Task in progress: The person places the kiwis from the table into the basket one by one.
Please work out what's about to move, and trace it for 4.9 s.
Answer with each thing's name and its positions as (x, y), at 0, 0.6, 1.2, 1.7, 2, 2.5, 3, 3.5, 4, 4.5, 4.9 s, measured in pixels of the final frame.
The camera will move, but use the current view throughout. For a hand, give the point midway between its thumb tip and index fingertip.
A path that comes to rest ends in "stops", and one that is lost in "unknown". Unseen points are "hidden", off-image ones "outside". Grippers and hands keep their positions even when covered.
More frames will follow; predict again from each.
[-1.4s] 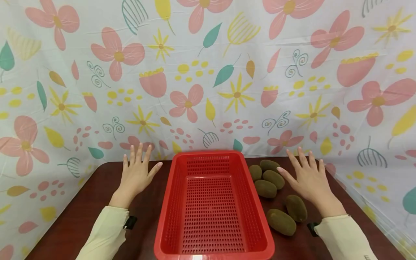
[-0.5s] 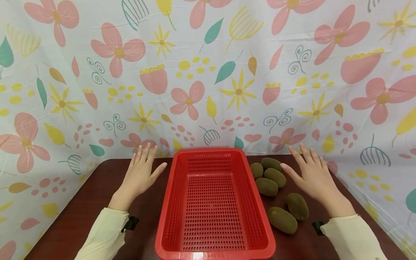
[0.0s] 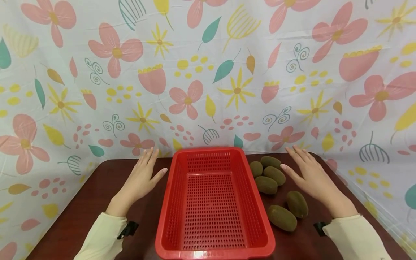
brown kiwi: (282, 218) (282, 218) (282, 218) (282, 218) (282, 218) (282, 217) (281, 216) (281, 205) (279, 180) (261, 161) (234, 154)
left hand: (169, 161) (171, 171) (174, 179) (176, 182) stops
right hand: (291, 158) (286, 173) (280, 192) (279, 205) (281, 212) (282, 213) (281, 213) (282, 202) (284, 178) (265, 160) (239, 152)

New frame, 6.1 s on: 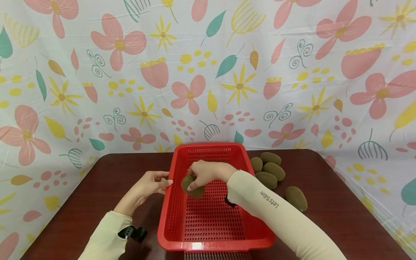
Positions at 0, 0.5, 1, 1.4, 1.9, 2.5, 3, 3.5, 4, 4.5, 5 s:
brown kiwi: (193, 186) (191, 205) (192, 215) stops
right hand: (196, 187) (197, 204) (195, 215) (197, 213) (200, 206) (201, 182) (230, 156) (265, 151) (287, 168) (297, 188) (302, 195)

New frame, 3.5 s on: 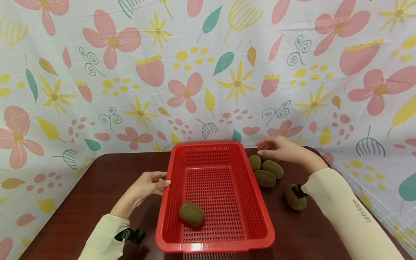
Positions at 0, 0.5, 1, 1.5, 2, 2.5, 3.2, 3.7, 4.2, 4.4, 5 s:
brown kiwi: (295, 198) (295, 198) (295, 198) (294, 197) (292, 196) (289, 186) (273, 164) (249, 153) (223, 154) (215, 157) (198, 174)
right hand: (264, 150) (286, 166) (296, 186) (301, 193) (298, 194) (295, 182) (280, 160) (256, 150) (228, 153) (219, 157) (202, 174)

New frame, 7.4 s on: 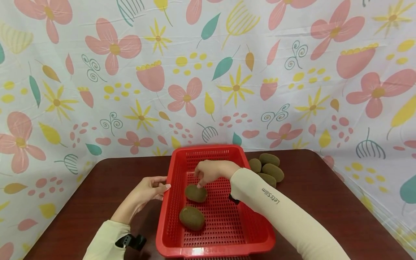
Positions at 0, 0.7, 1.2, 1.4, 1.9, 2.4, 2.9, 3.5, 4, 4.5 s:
brown kiwi: (268, 181) (268, 181) (268, 181) (268, 181) (268, 181) (263, 183) (263, 184) (263, 179) (264, 171) (261, 159)
right hand: (203, 182) (227, 157) (257, 152) (263, 157) (268, 172) (267, 178) (266, 181) (268, 176) (269, 168) (267, 159)

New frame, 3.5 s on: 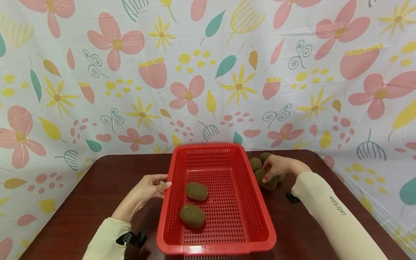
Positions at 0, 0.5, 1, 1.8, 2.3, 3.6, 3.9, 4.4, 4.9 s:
brown kiwi: (266, 179) (267, 171) (264, 159) (237, 146) (216, 148) (200, 172) stops
right hand: (269, 176) (271, 168) (268, 159) (243, 147) (219, 149) (204, 174) (203, 172) (205, 166) (207, 152)

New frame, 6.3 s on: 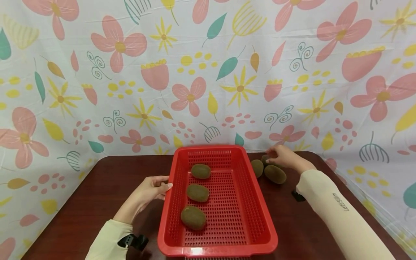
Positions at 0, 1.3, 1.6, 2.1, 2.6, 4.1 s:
brown kiwi: (275, 174) (275, 175) (274, 175) (275, 176) (274, 170) (237, 146)
right hand: (272, 158) (280, 171) (280, 173) (280, 174) (279, 167) (244, 147)

